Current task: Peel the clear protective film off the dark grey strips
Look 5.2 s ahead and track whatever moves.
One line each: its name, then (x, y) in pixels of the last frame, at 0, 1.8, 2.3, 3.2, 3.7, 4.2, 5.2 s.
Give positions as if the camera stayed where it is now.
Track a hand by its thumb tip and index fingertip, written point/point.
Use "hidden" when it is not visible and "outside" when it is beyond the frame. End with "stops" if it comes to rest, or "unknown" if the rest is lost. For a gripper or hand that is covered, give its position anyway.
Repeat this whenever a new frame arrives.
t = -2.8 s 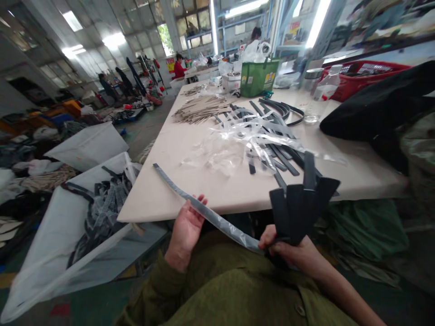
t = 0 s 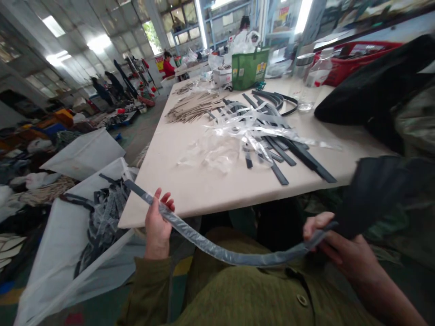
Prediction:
bundle of dark grey strips: hidden hidden hidden (305, 210) (330, 218) (304, 169) (316, 90)
dark grey strip in clear film: (221, 254) (176, 257) outside hidden hidden hidden hidden
clear plastic film sleeve: hidden hidden hidden hidden (257, 157) (270, 194) (268, 183)
left hand: (158, 196)/(162, 191) (160, 253)/(167, 219) outside (225, 178)/(227, 174) (259, 157)/(260, 159) (276, 192)/(270, 192) (268, 201)/(264, 194)

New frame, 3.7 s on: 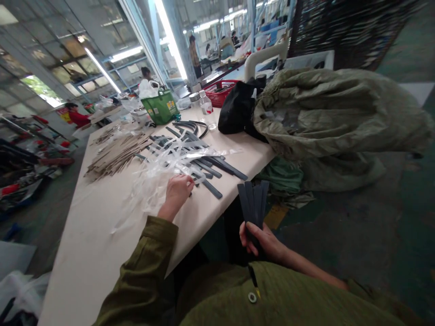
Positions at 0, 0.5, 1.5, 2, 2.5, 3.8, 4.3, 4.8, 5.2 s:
bundle of dark grey strips: (254, 210) (220, 183) (187, 133) (185, 138) (191, 137) (246, 216) (258, 226) (261, 224) (265, 226)
dark grey strip: hidden hidden hidden hidden hidden (225, 218) (237, 232) (242, 229) (244, 230)
clear plastic film sleeve: (190, 184) (207, 218) (196, 214) (196, 210) (198, 217) (194, 219) (214, 210) (225, 214) (214, 199)
left hand: (192, 183)/(193, 185) (209, 214)/(208, 215) (205, 229)/(202, 221) (201, 228)/(198, 228) (206, 237)/(202, 223) (189, 212)/(193, 216) (210, 201)/(215, 203) (223, 209)/(224, 213) (216, 201)/(216, 208)
right hand: (246, 221)/(241, 236) (209, 207)/(209, 211) (185, 166)/(189, 172) (183, 168)/(188, 174) (190, 162)/(192, 168) (237, 239)/(243, 256) (247, 252)/(253, 264) (250, 248)/(254, 260) (255, 249)/(257, 262)

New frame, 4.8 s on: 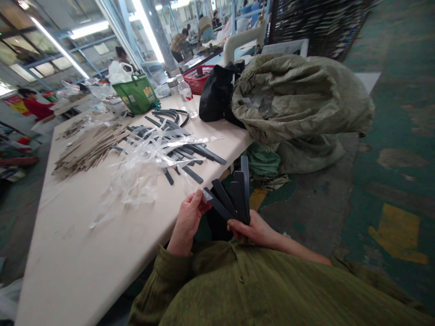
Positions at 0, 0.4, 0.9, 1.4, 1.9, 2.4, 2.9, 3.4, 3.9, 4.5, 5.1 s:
bundle of dark grey strips: (237, 201) (240, 202) (237, 203) (239, 201) (239, 202) (247, 199) (259, 202) (269, 214) (332, 247) (269, 195) (270, 203)
dark grey strip: (220, 206) (222, 207) (219, 209) (222, 206) (222, 207) (225, 206) (214, 200) (213, 201) (278, 213) (247, 198) (245, 204)
clear plastic film sleeve: (204, 195) (193, 183) (205, 184) (207, 185) (207, 183) (206, 188) (190, 175) (191, 166) (270, 175) (238, 181) (230, 189)
left hand: (201, 190)/(203, 195) (194, 183)/(195, 191) (197, 182)/(201, 187) (200, 185)/(202, 189) (203, 186)/(204, 190) (215, 194)/(216, 196) (221, 204)/(224, 203) (236, 218)/(239, 216) (286, 227)/(287, 230) (254, 200)/(254, 204) (241, 192)/(241, 195)
right hand: (226, 221)/(231, 232) (230, 222)/(233, 233) (229, 225)/(233, 235) (230, 221)/(234, 232) (231, 223)/(236, 234) (239, 218)/(235, 225) (243, 218)/(241, 224) (244, 224)/(241, 230) (283, 242)/(272, 239) (256, 208)/(261, 226) (256, 212)/(263, 228)

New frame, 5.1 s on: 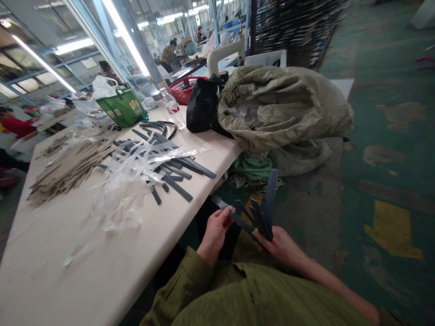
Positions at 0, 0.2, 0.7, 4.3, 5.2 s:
bundle of dark grey strips: (264, 217) (260, 208) (258, 208) hidden (180, 230)
dark grey strip: (238, 220) (239, 213) (239, 216) outside hidden
clear plastic film sleeve: (222, 205) (232, 205) (228, 206) outside hidden
left hand: (232, 208)/(233, 210) (239, 211)/(240, 213) (236, 210)/(236, 211) outside unknown
right hand: (250, 229)/(259, 246) (247, 222)/(254, 238) (245, 222)/(252, 236) unknown

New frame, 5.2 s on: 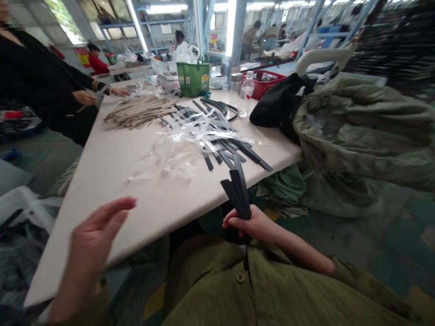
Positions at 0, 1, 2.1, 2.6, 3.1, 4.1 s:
bundle of dark grey strips: (239, 197) (268, 202) (249, 164) (232, 173) (239, 168) (273, 209)
dark grey strip: hidden (244, 200) (229, 163) (209, 182) (219, 173) (252, 218)
clear plastic film sleeve: hidden (180, 166) (220, 193) (211, 207) (219, 202) (223, 192)
right hand: (226, 221)/(223, 224) (256, 214)/(246, 223) (238, 177)/(228, 183) (227, 194)/(217, 199) (231, 187)/(222, 192) (262, 232)/(261, 241)

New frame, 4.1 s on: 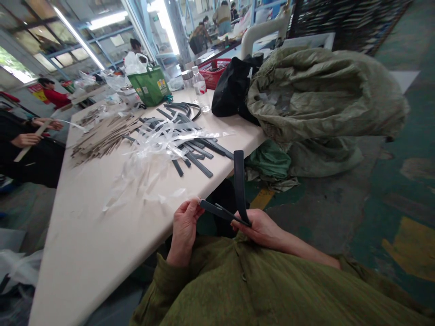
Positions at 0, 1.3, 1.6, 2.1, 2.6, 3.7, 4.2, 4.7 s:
bundle of dark grey strips: (240, 197) (278, 205) (294, 211) (288, 212) (285, 216) hidden (289, 215) (264, 210)
dark grey strip: (221, 213) (238, 213) (239, 215) (230, 214) (229, 214) (228, 215) (228, 211) (249, 220)
clear plastic film sleeve: (187, 197) (193, 191) (200, 196) (198, 197) (202, 198) (207, 201) (204, 199) (226, 216)
left hand: (196, 199)/(197, 201) (238, 215)/(239, 216) (239, 217)/(240, 215) (249, 227)/(250, 222) (258, 236)/(260, 230) (261, 239)/(263, 232) (216, 202)/(220, 199) (219, 205)/(220, 203)
right hand: (232, 222)/(236, 231) (263, 225)/(271, 235) (279, 232)/(280, 241) (276, 233)/(277, 241) (276, 235)/(278, 243) unknown

